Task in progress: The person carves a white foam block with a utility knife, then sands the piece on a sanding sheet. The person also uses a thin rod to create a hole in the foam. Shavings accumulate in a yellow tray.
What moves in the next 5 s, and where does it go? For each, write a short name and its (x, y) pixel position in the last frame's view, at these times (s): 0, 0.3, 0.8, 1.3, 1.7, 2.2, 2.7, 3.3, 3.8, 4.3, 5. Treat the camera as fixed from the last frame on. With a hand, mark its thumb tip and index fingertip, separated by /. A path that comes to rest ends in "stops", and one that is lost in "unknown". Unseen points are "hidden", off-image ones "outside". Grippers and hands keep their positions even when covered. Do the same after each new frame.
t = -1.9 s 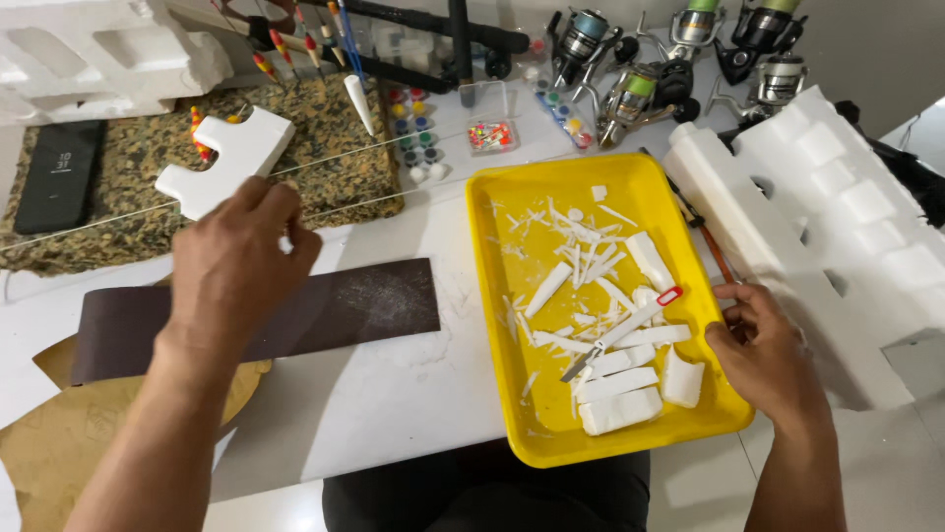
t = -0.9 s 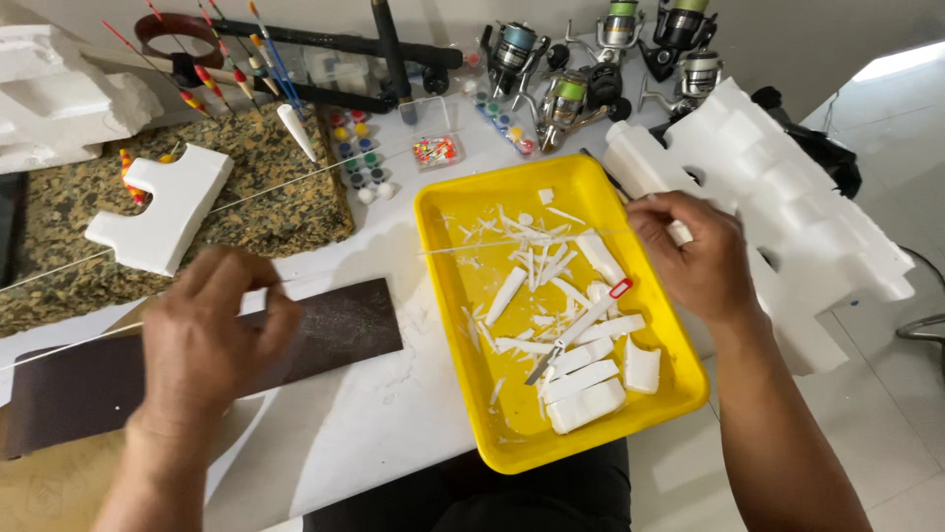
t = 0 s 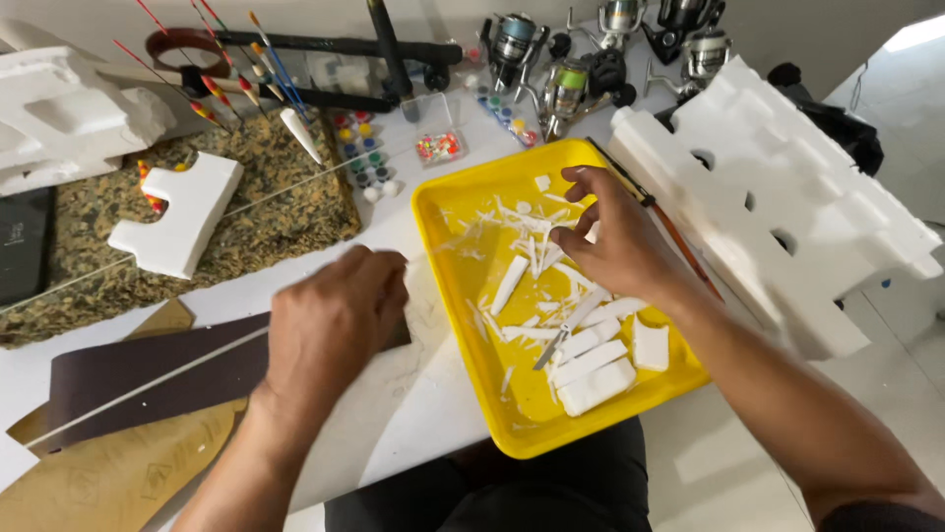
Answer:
long thin white rod: (258, 334) (254, 327) (267, 337) (282, 339) (275, 345) (272, 344) (275, 334) (271, 332) (269, 336) (280, 334) (286, 331)
yellow plastic tray: (558, 296) (558, 296) (558, 296) (558, 296) (558, 296) (558, 296) (558, 296) (558, 296) (558, 296) (508, 306) (506, 302)
tapered white foam piece: (508, 284) (504, 291) (549, 241) (559, 235) (546, 241) (541, 245) (534, 240) (510, 252) (423, 267) stops
orange hacksaw blade: (679, 242) (679, 242) (679, 242) (679, 242) (679, 242) (679, 242) (679, 242) (679, 242) (679, 242) (679, 242) (652, 231)
left hand: (400, 280)/(396, 276) (390, 267)/(388, 269) (423, 275)/(421, 274) (432, 282)/(429, 282) (463, 277)/(456, 271) (454, 271)/(454, 268) (448, 267)/(446, 264) (441, 271)/(439, 270) (427, 273)/(423, 276) stops
right hand: (558, 234)/(568, 179) (521, 289)/(506, 277) (548, 256)/(534, 238) (559, 244)/(541, 228) (551, 251)/(535, 233) (547, 257)/(535, 236) (546, 252)/(538, 231) (528, 274)/(530, 243) (653, 237)/(661, 242) (633, 265)/(618, 261) (697, 298)/(702, 268)

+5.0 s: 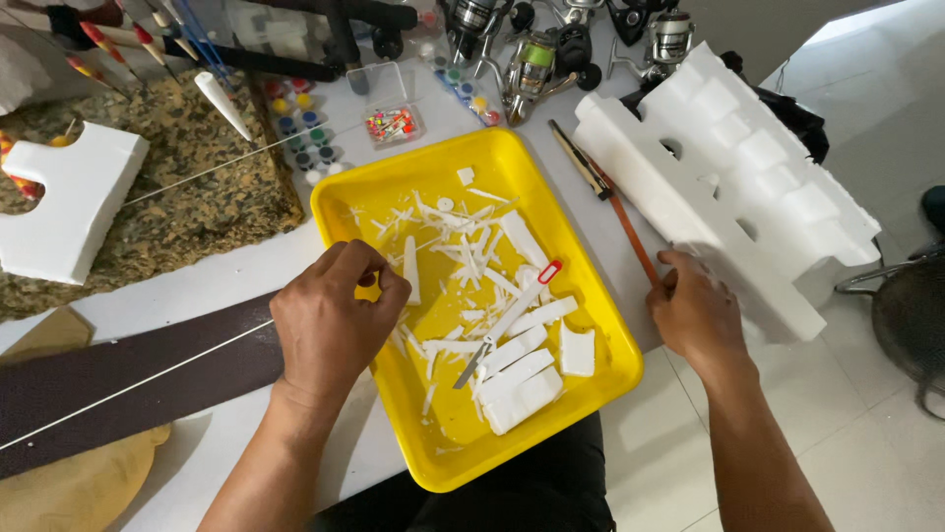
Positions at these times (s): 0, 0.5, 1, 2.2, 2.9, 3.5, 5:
long thin white rod: (214, 349) (198, 354) (213, 348) (225, 349) stops
orange hacksaw blade: (626, 225) (612, 225) (652, 208) (435, 272) (431, 279) (427, 283) (424, 279)
left hand: (384, 271)/(382, 272) (385, 272)/(378, 275) (390, 268)/(385, 276) (412, 270)/(403, 281) (414, 267)/(407, 277) (411, 271)/(405, 281) (405, 263)/(400, 263)
right hand: (659, 289)/(663, 257) (672, 290)/(648, 268) (664, 312)/(651, 276) (484, 358)/(475, 315) (481, 361)/(465, 317) (484, 366)/(469, 324) (480, 357)/(464, 311)

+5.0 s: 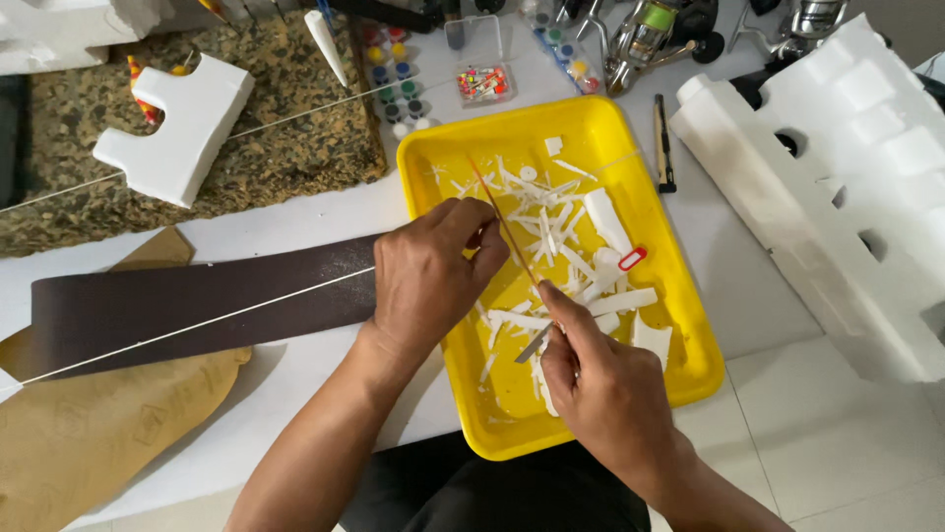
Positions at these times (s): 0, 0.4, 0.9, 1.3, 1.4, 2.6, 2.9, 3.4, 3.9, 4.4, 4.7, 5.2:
orange hacksaw blade: (512, 245) (501, 223) (499, 222) (496, 220) (508, 245) (510, 222) (512, 216) (527, 242) (528, 229) (533, 240) (535, 243) (604, 212)
left hand: (493, 227)/(488, 226) (483, 216)/(479, 215) (484, 217)/(475, 219) (485, 225)/(480, 220) (484, 230)/(479, 228) (507, 232)/(494, 229) (502, 224)/(495, 219) (504, 225)/(495, 219) (506, 220)/(494, 218) (507, 236)/(501, 227) (512, 237)/(499, 233) (519, 247)/(512, 241)
right hand: (554, 335)/(546, 285) (544, 308)/(532, 267) (548, 310)/(528, 269) (547, 310)/(530, 266) (551, 324)/(538, 277) (562, 311)/(544, 267) (556, 312)/(546, 265) (571, 330)/(563, 282) (566, 318)/(561, 271) (578, 333)/(569, 283) (574, 334)/(567, 285) (600, 240)/(610, 202)

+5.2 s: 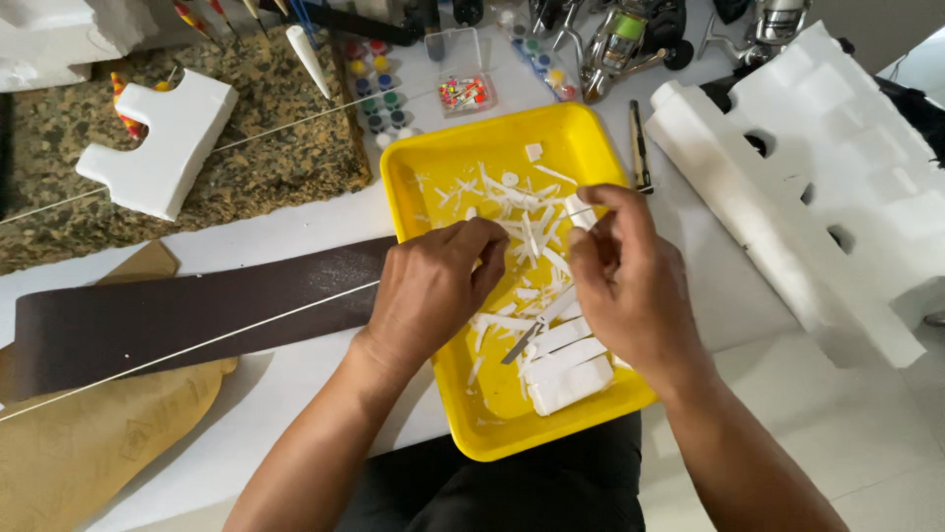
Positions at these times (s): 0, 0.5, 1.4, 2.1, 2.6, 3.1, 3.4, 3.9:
long thin white rod: (303, 309) (279, 319) (251, 321) (241, 321) (233, 326) (158, 359) (145, 337) outside
orange hacksaw blade: (579, 211) (487, 228) (477, 257) (481, 229) (487, 183) (508, 134) (591, 36) (690, 41)
short thin white rod piece: hidden hidden hidden hidden hidden (526, 212) (565, 148) (617, 90)
left hand: (499, 248)/(492, 243) (508, 238)/(491, 253) (513, 249)/(503, 242) (504, 233)/(493, 232) (503, 241)/(499, 239) (508, 240)/(512, 220) (420, 210)/(432, 192) (288, 182)/(308, 160)
right hand: (576, 238)/(584, 202) (538, 247)/(536, 248) (550, 238)/(538, 225) (532, 224)/(527, 220) (560, 206)/(561, 223) (529, 213)/(529, 224) (590, 130)/(590, 149) (656, 70)/(662, 93)

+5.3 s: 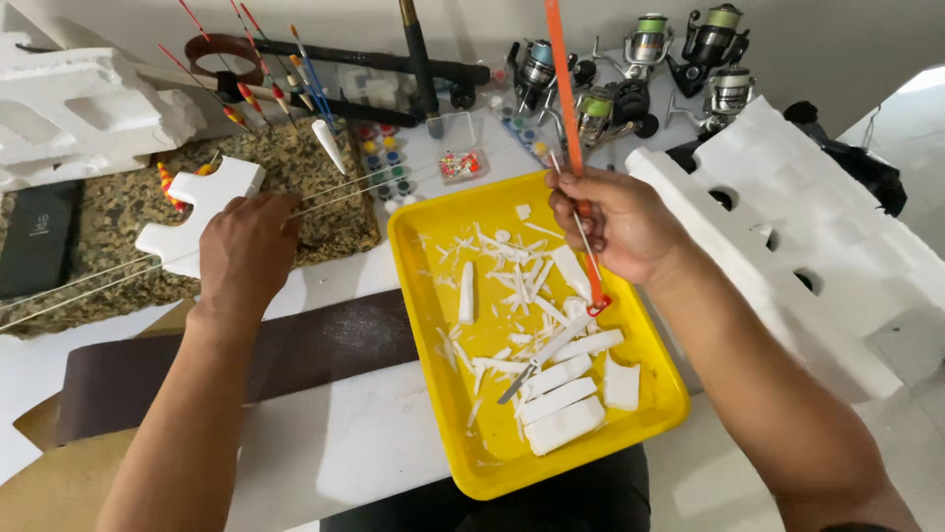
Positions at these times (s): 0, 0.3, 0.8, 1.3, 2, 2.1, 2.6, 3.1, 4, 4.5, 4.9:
long thin white rod: (207, 248) (176, 260) stops
yellow plastic tray: (534, 332) (534, 332) (534, 332) (534, 332) (534, 332) (534, 332) (518, 326) stops
orange hacksaw blade: (573, 148) (521, 155) (488, 211) (662, 248) hidden hidden hidden hidden hidden hidden hidden
short thin white rod piece: (576, 217) (511, 218) (481, 271) (452, 292) (477, 276) (493, 284) (578, 321) (512, 409) (436, 455) (414, 409) (410, 410)
dark sandpaper strip: (251, 359) (251, 359) (251, 359) (251, 359) (251, 359) (251, 359) (251, 359) (230, 369) (219, 392) (228, 397) (229, 400)
left hand: (293, 223)/(294, 208) (345, 224)/(345, 199) (490, 316)/(476, 263) (460, 305)/(456, 283) (491, 320)/(484, 293) (504, 326)/(499, 298) (467, 426)/(442, 373) (375, 343)/(357, 288) (380, 419)/(395, 375) (394, 431)/(396, 383) (396, 433)/(393, 383)
right hand: (560, 180)/(555, 184) (507, 202)/(506, 201) (471, 260)/(470, 260) (663, 254)/(662, 235) (567, 277)/(558, 258) (508, 292)/(496, 259) (584, 337)/(576, 321) (504, 390)/(496, 376) (436, 458)/(425, 432) (442, 423)/(419, 404) (440, 430)/(412, 411)

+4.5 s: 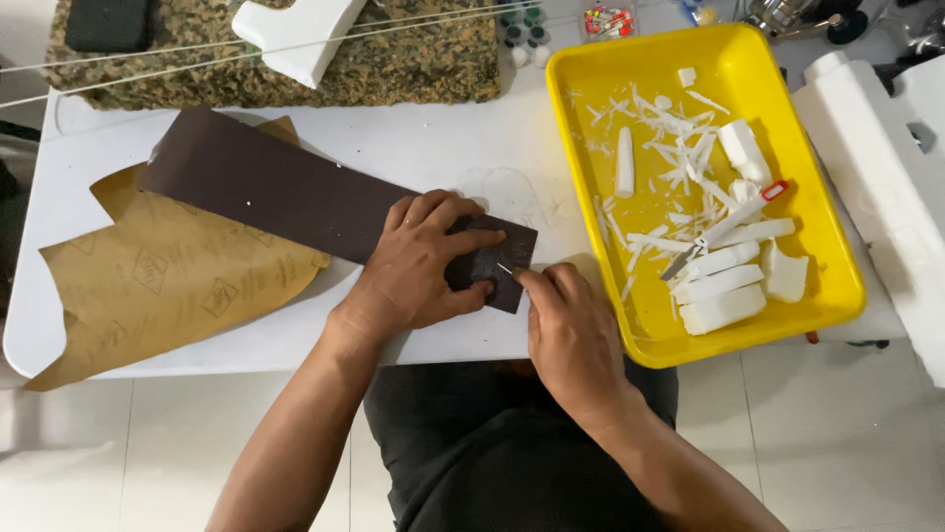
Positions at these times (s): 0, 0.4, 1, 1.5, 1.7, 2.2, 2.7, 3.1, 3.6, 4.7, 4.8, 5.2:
short thin white rod piece: (511, 273) (507, 274) (578, 260) (505, 284) (503, 286) (501, 281) (503, 284) (495, 272) (500, 280) (488, 248) stops
dark sandpaper strip: (340, 208) (340, 212) (341, 208) (340, 211) (339, 213) (338, 210) (336, 212) (338, 210) (338, 215) (328, 190) stops
left hand: (485, 291)/(495, 244) (487, 293)/(491, 244) (483, 291)/(491, 243) (483, 295)/(490, 245) (484, 297)/(492, 244) (483, 297)/(491, 247) (481, 297)/(490, 248) (482, 296)/(493, 247) (483, 297)/(498, 244) (478, 269)/(487, 220) stops
right hand: (538, 294)/(518, 270) (534, 301)/(509, 276) (594, 235)/(576, 224) (522, 302)/(506, 280) (530, 309)/(510, 288) (530, 312)/(502, 278) (535, 317)/(511, 286) (525, 301)/(500, 273) (532, 320)/(509, 285) (520, 275)/(492, 254) (529, 287)/(499, 261) (523, 281)/(492, 253)

